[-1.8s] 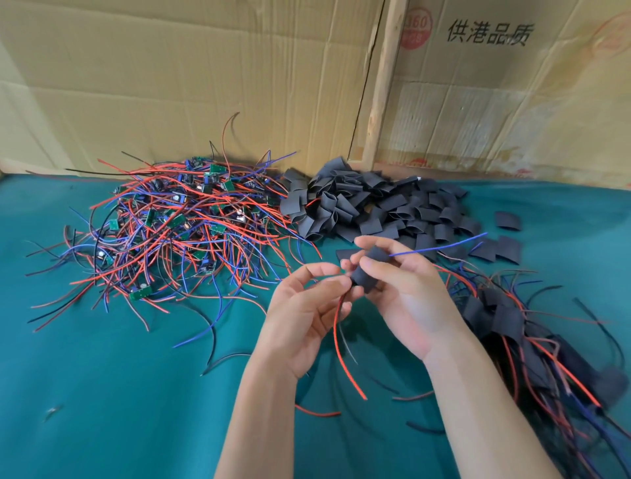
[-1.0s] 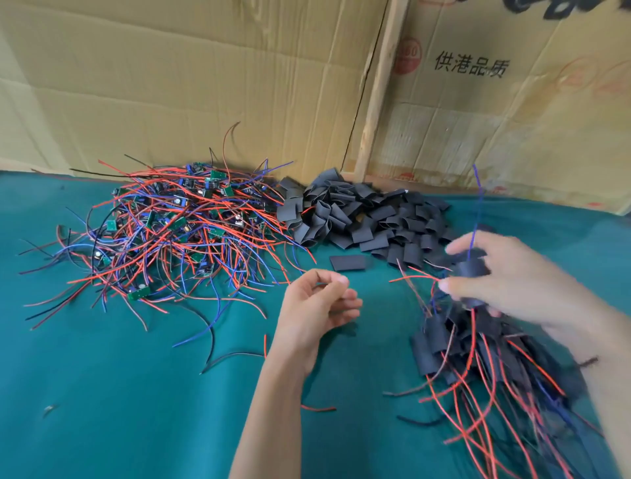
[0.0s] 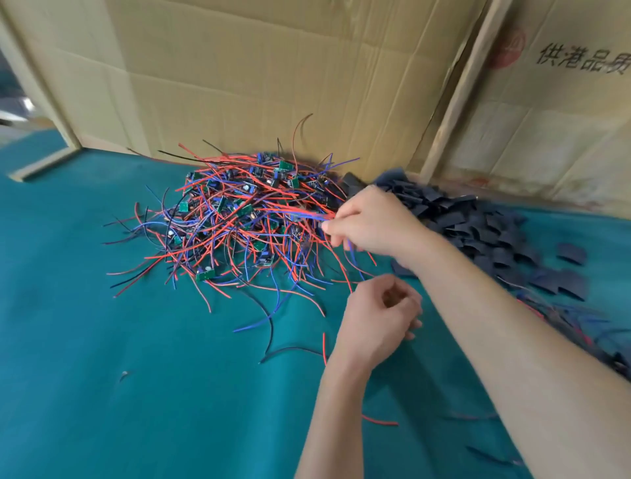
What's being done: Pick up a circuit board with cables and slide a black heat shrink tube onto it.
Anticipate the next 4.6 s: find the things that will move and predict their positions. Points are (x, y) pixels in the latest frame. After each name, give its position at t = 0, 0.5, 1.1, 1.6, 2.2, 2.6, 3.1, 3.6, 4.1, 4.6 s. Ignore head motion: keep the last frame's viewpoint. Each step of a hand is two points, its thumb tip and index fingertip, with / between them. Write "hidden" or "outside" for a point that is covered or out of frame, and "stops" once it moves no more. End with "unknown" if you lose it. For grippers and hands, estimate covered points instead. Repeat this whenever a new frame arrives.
circuit board with cables: (301, 217) (366, 255) (379, 292) (379, 283) (404, 295) (403, 299) (399, 293) (404, 297) (427, 296) (459, 287)
black heat shrink tube: (401, 269) (401, 269) (408, 270) (452, 258) (525, 237) (464, 250) (420, 278) (412, 290) (436, 288) (461, 276)
left hand: (410, 303)/(419, 306) (356, 256)/(380, 253) (383, 276)/(398, 278) (381, 279)/(400, 289) (408, 292)/(426, 296) (413, 295)/(434, 289) (389, 307)/(405, 247) (391, 313)/(414, 236) (429, 313)/(424, 304) (450, 319)/(435, 306)
right hand: (324, 226)/(337, 246) (405, 307)/(423, 337) (403, 280)/(401, 275) (389, 272)/(376, 283) (531, 229)/(534, 218) (462, 240)/(476, 238) (420, 268)/(427, 263) (409, 273)/(420, 272) (427, 269)/(439, 276) (435, 271)/(469, 300)

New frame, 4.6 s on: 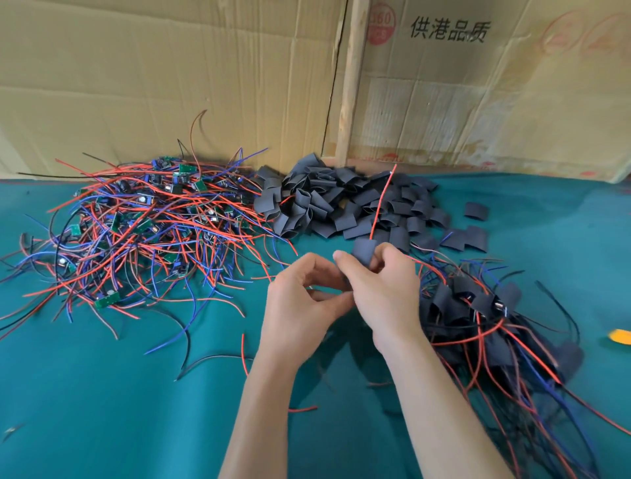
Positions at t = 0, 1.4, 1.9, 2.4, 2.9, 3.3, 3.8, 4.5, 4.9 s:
circuit board with cables: (364, 263) (508, 307) stops
black heat shrink tube: (367, 252) (508, 303) stops
circuit board with cables: hidden (201, 223) (249, 254) (276, 275) (281, 280) (284, 282) (285, 279) (294, 286) (295, 287)
black heat shrink tube: hidden hidden hidden hidden hidden (313, 264) (319, 268) (409, 218) (400, 214)
right hand: (340, 252)/(372, 273) (222, 226)/(252, 241) (317, 302)/(364, 317) (347, 237)/(342, 237) (328, 228)/(335, 232) (321, 265)/(328, 274) (314, 271)/(327, 267) (393, 223)/(394, 206) (400, 216)/(407, 190)

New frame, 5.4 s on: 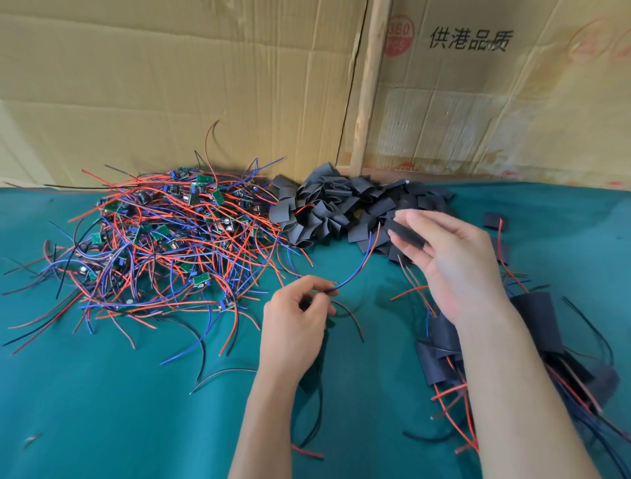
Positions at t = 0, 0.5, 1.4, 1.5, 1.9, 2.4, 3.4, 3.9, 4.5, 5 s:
circuit board with cables: (310, 299) (308, 299) (309, 296) (308, 298) (312, 301) (310, 302) (306, 300) (316, 290) (330, 276) (335, 281)
black heat shrink tube: (405, 234) (390, 263) (389, 255) (402, 252) (416, 221) (404, 238) (374, 251) (335, 271) (352, 265) (360, 261)
left hand: (317, 299)/(339, 296) (316, 297)/(336, 295) (306, 300)/(333, 292) (308, 301)/(336, 295) (314, 302)/(341, 299) (316, 302)/(342, 300) (312, 298)/(334, 290) (324, 296)/(322, 262) (329, 286)/(333, 280) (330, 288)/(341, 279)
right hand: (407, 218)/(400, 215) (385, 249)/(386, 251) (374, 260)/(381, 245) (388, 240)/(401, 234) (414, 195)/(433, 211) (404, 212)/(423, 225) (369, 232)/(394, 233) (327, 264)/(348, 251) (338, 264)/(341, 253) (334, 256)/(342, 249)

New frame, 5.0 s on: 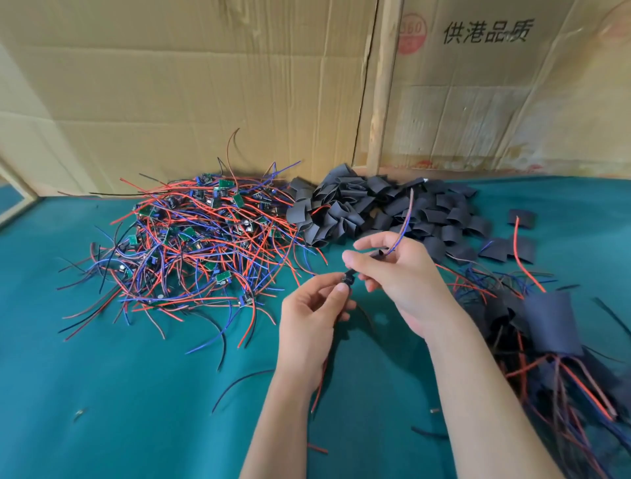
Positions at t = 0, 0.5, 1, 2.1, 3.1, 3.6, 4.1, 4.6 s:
circuit board with cables: (348, 278) (346, 292) (335, 305) (331, 307) (331, 303) (353, 287) (408, 248) hidden
black heat shrink tube: (373, 260) (373, 274) (364, 284) (344, 287) (342, 289) (361, 272) (414, 241) hidden
loose black wire: (240, 379) (240, 379) (240, 379) (240, 379) (240, 379) (240, 379) (240, 379) (266, 391)
left hand: (343, 286)/(353, 276) (338, 293)/(345, 288) (326, 306)/(332, 304) (325, 307)/(325, 312) (326, 317)/(325, 317) (348, 295)/(347, 308) (362, 270)/(351, 294) (243, 397)/(239, 400)
right hand: (346, 254)/(355, 248) (363, 276)/(364, 250) (349, 292)/(345, 264) (334, 285)/(331, 282) (326, 284)/(319, 278) (335, 278)/(344, 272) (394, 230)/(401, 223) (489, 286)/(526, 241)

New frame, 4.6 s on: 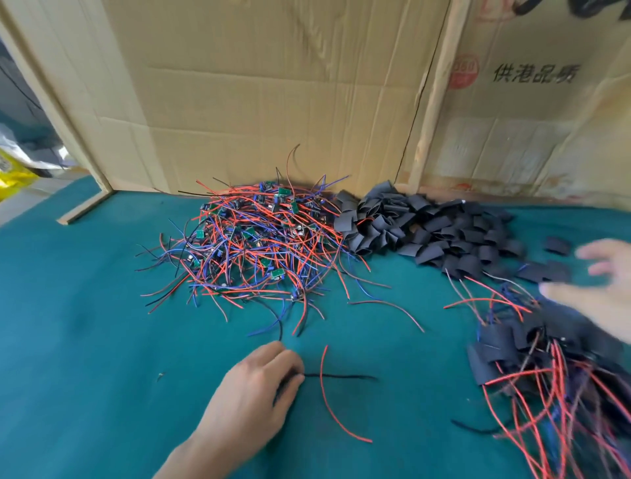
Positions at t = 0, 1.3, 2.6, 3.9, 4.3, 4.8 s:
circuit board with cables: hidden (346, 285) (422, 287) (409, 299) (407, 299) (400, 295)
black heat shrink tube: hidden hidden hidden (428, 257) (433, 284) (430, 298)
loose black wire: (325, 375) (279, 341) (236, 339) stops
loose red wire: (328, 407) (253, 447) (248, 387) stops
loose brown wire: (392, 305) (314, 354) (326, 354) stops
left hand: (302, 379)/(299, 381) (262, 345)/(264, 338) (358, 281)/(369, 279) (417, 301)/(423, 296) (415, 291)/(418, 295) (403, 280)/(416, 290)
right hand: (534, 302)/(569, 266) (341, 294)/(335, 287) (413, 295)/(413, 283) (433, 259)/(428, 252) (440, 292)/(434, 282) (414, 303)/(417, 290)

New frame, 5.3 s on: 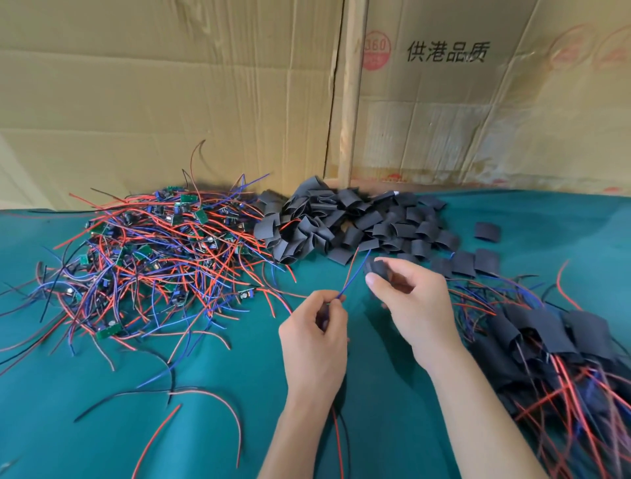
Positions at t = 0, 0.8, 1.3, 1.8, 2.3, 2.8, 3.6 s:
circuit board with cables: (324, 314) (337, 322) (336, 322) (333, 321) (336, 314) (363, 304) (353, 303)
black heat shrink tube: (381, 271) (403, 257) (413, 257) (384, 277) (349, 301) (382, 286) (373, 288)
left hand: (331, 303)/(347, 305) (352, 316)/(366, 315) (350, 315)/(367, 308) (347, 312)/(363, 302) (339, 332)/(334, 273) (366, 311)/(363, 305) (350, 311)/(357, 296)
right hand: (371, 279)/(369, 266) (405, 254)/(411, 254) (414, 253)/(424, 256) (380, 270)/(384, 269) (320, 308)/(329, 314) (372, 269)/(376, 272) (361, 293)/(358, 276)

